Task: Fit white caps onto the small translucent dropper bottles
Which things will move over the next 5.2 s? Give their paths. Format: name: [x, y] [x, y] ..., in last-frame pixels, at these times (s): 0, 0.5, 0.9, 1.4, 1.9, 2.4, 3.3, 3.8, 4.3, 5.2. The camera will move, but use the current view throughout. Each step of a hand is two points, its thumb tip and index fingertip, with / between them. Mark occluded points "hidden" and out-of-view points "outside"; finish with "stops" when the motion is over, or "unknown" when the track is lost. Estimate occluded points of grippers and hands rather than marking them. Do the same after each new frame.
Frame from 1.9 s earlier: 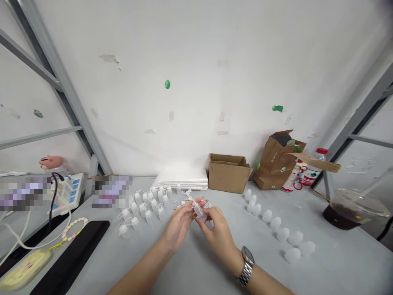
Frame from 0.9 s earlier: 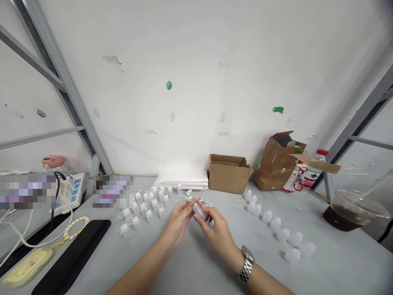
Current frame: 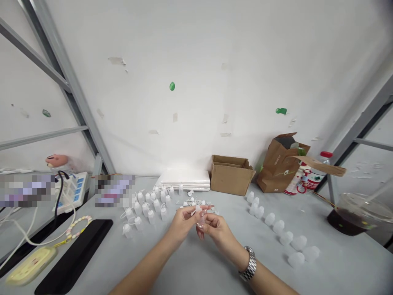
left hand: [204, 210]/[210, 210] [199, 204]/[206, 205] [199, 205]/[208, 205] [198, 204]/[206, 197] [200, 206]/[207, 203] [194, 200]/[199, 199] [190, 197]/[198, 199] [190, 196]/[201, 197] [197, 202]/[198, 198] [198, 203]/[203, 201]
right hand: [199, 223]/[202, 232] [197, 223]/[197, 227] [201, 216]/[201, 227] [208, 212]/[204, 227] [208, 211]/[205, 225] [199, 217]/[201, 219] [200, 215]/[199, 220] [201, 213]/[199, 216] [199, 216]/[198, 214] [199, 217]/[200, 216]

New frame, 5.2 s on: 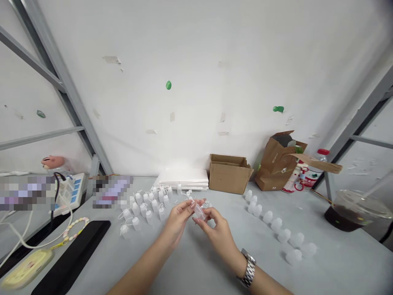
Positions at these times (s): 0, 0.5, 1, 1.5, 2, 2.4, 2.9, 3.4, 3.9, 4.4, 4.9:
translucent dropper bottle with white cap: [199, 211] [199, 209] [200, 210] [200, 208] [200, 209] [200, 210] [199, 210] [197, 207] [184, 198] [185, 200] [191, 206]
left hand: [196, 202]/[201, 200] [194, 203]/[200, 194] [194, 205]/[202, 197] [193, 205]/[202, 200] [194, 205]/[202, 202] [194, 206]/[201, 203] [193, 204]/[201, 201] [196, 205]/[198, 193] [188, 198]/[190, 190] [189, 199]/[190, 195] [195, 207]/[196, 197]
right hand: [197, 217]/[198, 215] [199, 214]/[197, 214] [200, 214]/[198, 217] [203, 212]/[202, 221] [205, 212]/[200, 218] [205, 213]/[199, 215] [203, 213]/[198, 219] [200, 214]/[196, 209] [207, 205]/[204, 202] [200, 208]/[198, 205] [208, 198]/[207, 199]

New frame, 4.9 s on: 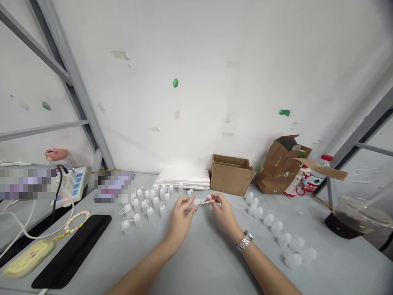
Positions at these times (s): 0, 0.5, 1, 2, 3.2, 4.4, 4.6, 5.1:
translucent dropper bottle with white cap: [192, 205] [203, 207] [201, 208] [202, 206] [205, 212] [202, 210] [202, 206] [207, 212]
left hand: [196, 206]/[197, 196] [195, 211]/[203, 200] [199, 212]/[205, 201] [203, 210]/[206, 201] [200, 215]/[208, 205] [197, 213]/[206, 207] [197, 210]/[202, 202] [202, 216]/[207, 208]
right hand: [209, 198]/[207, 199] [209, 207]/[208, 207] [209, 206]/[209, 206] [211, 204]/[211, 204] [211, 210]/[208, 214] [208, 201]/[210, 221] [221, 193]/[214, 202] [218, 197]/[216, 202]

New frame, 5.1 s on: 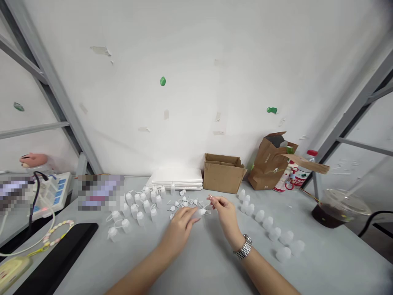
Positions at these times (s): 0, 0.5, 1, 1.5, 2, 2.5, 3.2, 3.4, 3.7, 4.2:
translucent dropper bottle with white cap: [200, 212] [197, 209] [197, 209] [198, 211] [199, 208] [195, 190] [166, 198] stops
left hand: [195, 217]/[200, 209] [193, 214]/[197, 205] [192, 214]/[197, 206] [192, 215]/[200, 207] [193, 213]/[198, 203] [190, 211]/[191, 206] [194, 227]/[194, 230] [194, 223]/[193, 226] [179, 211]/[170, 213] [180, 210]/[173, 208]
right hand: [210, 196]/[209, 202] [210, 196]/[208, 208] [207, 198]/[207, 211] [205, 202]/[207, 215] [209, 195]/[205, 204] [191, 192]/[193, 194] [166, 201]/[170, 200] [170, 198]/[173, 194] [242, 196]/[243, 194] [247, 201]/[249, 208]

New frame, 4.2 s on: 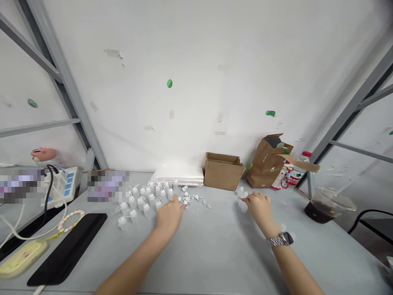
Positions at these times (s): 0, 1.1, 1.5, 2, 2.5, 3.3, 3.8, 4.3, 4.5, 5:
small translucent dropper bottle: [249, 206] hidden hidden [202, 207] [200, 208] [196, 210] [200, 211] [200, 207] stops
small white dropper cap: hidden hidden hidden [200, 199] [196, 202] [193, 204] [197, 205] [197, 201] stops
left hand: [183, 203]/[175, 202] [193, 206]/[196, 205] [194, 207]/[196, 196] [201, 204]/[204, 199] [194, 198]/[198, 200] [192, 196]/[198, 201] [200, 202]/[203, 202] [195, 199]/[201, 197] stops
right hand: [245, 197]/[247, 203] [214, 198]/[210, 189] [205, 203]/[206, 207] [199, 203]/[201, 212] [201, 202]/[193, 205] [193, 212]/[191, 211] [195, 212]/[197, 212] [198, 208]/[196, 210] [198, 209]/[198, 208] [198, 210]/[194, 205]

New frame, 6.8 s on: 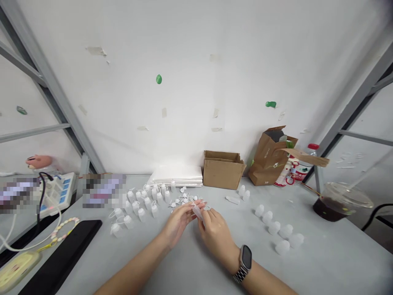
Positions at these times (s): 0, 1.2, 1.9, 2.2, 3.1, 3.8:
right hand: [204, 217]/[200, 224] [196, 214]/[201, 220] [197, 215]/[201, 223] [195, 215]/[198, 220] [197, 213]/[200, 221] [200, 212]/[194, 220]

